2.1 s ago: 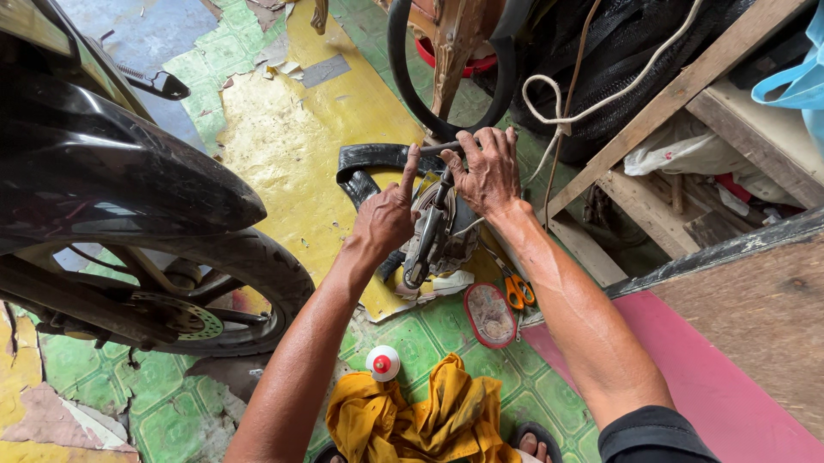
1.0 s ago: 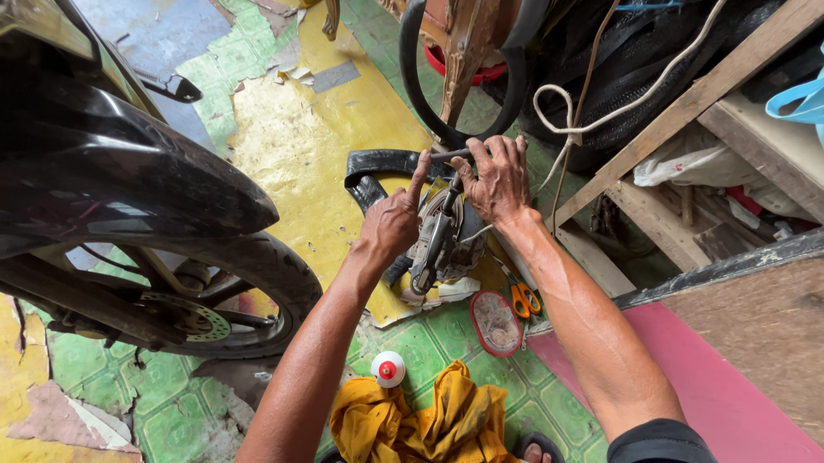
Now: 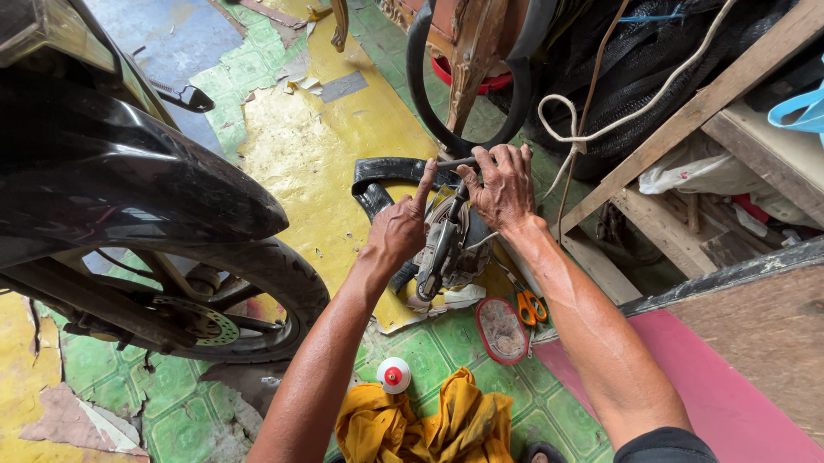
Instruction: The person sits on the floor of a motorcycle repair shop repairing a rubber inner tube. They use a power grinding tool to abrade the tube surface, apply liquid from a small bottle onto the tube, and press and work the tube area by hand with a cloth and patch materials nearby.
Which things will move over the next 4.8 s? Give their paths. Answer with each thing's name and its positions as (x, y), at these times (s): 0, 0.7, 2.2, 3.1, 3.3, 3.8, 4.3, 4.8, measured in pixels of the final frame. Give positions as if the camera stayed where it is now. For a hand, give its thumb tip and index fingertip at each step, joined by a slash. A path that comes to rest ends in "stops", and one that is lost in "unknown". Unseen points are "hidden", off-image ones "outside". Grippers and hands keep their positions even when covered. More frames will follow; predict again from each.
left hand: (419, 223)/(430, 160) (429, 218)/(431, 158) (433, 170)/(429, 165) (435, 174)/(432, 164) (435, 174)/(433, 163) (438, 228)/(423, 215) (426, 249)/(445, 238) (425, 252)/(446, 229)

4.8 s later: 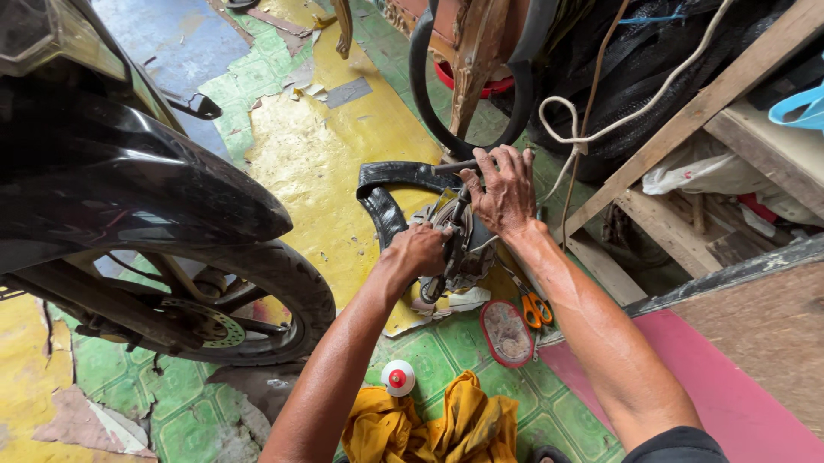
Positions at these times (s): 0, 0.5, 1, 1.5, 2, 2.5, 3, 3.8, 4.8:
left hand: (429, 256)/(450, 232) (430, 256)/(453, 225) (428, 258)/(454, 233) (446, 253)/(452, 225) (467, 244)/(454, 223) (462, 254)/(460, 222) (453, 255)/(455, 229) (454, 259)/(458, 233) (486, 251)/(430, 254)

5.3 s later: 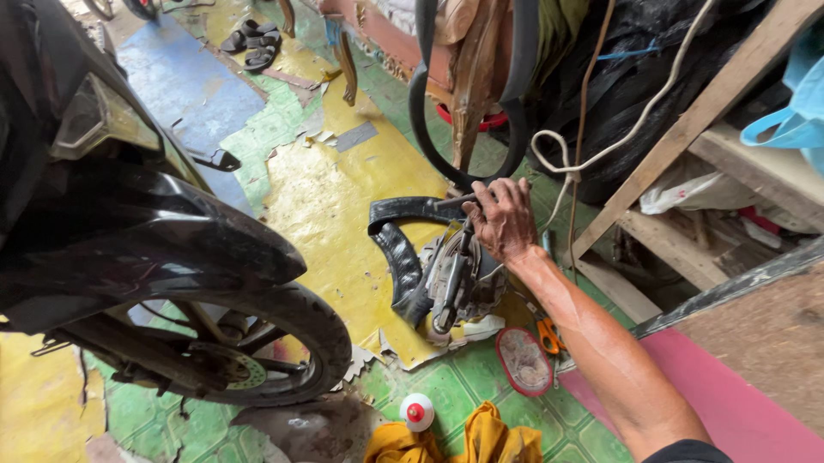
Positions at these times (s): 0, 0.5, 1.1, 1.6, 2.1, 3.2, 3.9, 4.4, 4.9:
right hand: (465, 205)/(476, 184) (465, 205)/(476, 184) (457, 205)/(477, 186) (457, 205)/(478, 188) (458, 204)/(470, 174) (448, 208)/(470, 196) stops

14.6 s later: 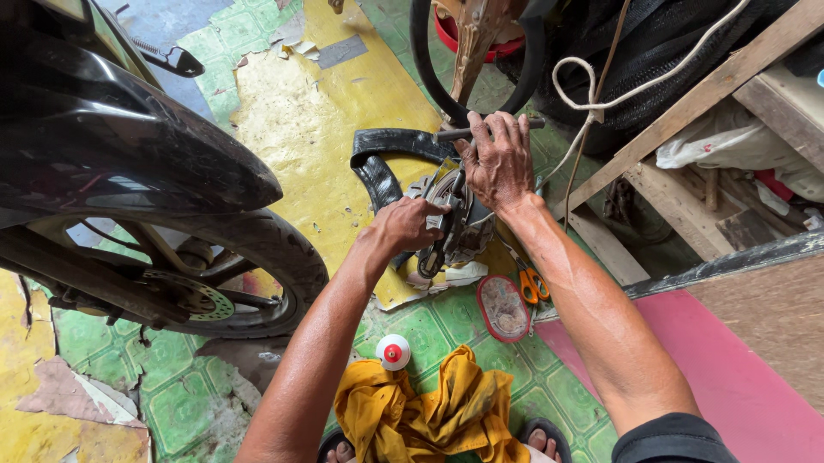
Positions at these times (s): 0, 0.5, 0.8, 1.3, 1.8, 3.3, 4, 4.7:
white squeeze bottle with red cap: (393, 352) (393, 352) (393, 352) (393, 352) (388, 356) (518, 281) (516, 264) (513, 252)
white knotted power cord: (594, 108) (594, 108) (594, 108) (594, 108) (594, 108) (594, 108) (607, 204) (591, 129)
left hand: (440, 237)/(450, 210) (437, 237)/(450, 210) (439, 237)/(450, 209) (436, 237)/(453, 211) (439, 240)/(450, 210) (481, 209)/(488, 177) (517, 289)/(523, 287) (455, 180)/(458, 172)
right hand: (459, 145)/(472, 114) (459, 149)/(473, 115) (451, 147)/(472, 104) (451, 349)/(435, 311) (384, 381)/(380, 342) (499, 301)/(527, 283) (494, 287)/(517, 267) (509, 279)/(524, 249)

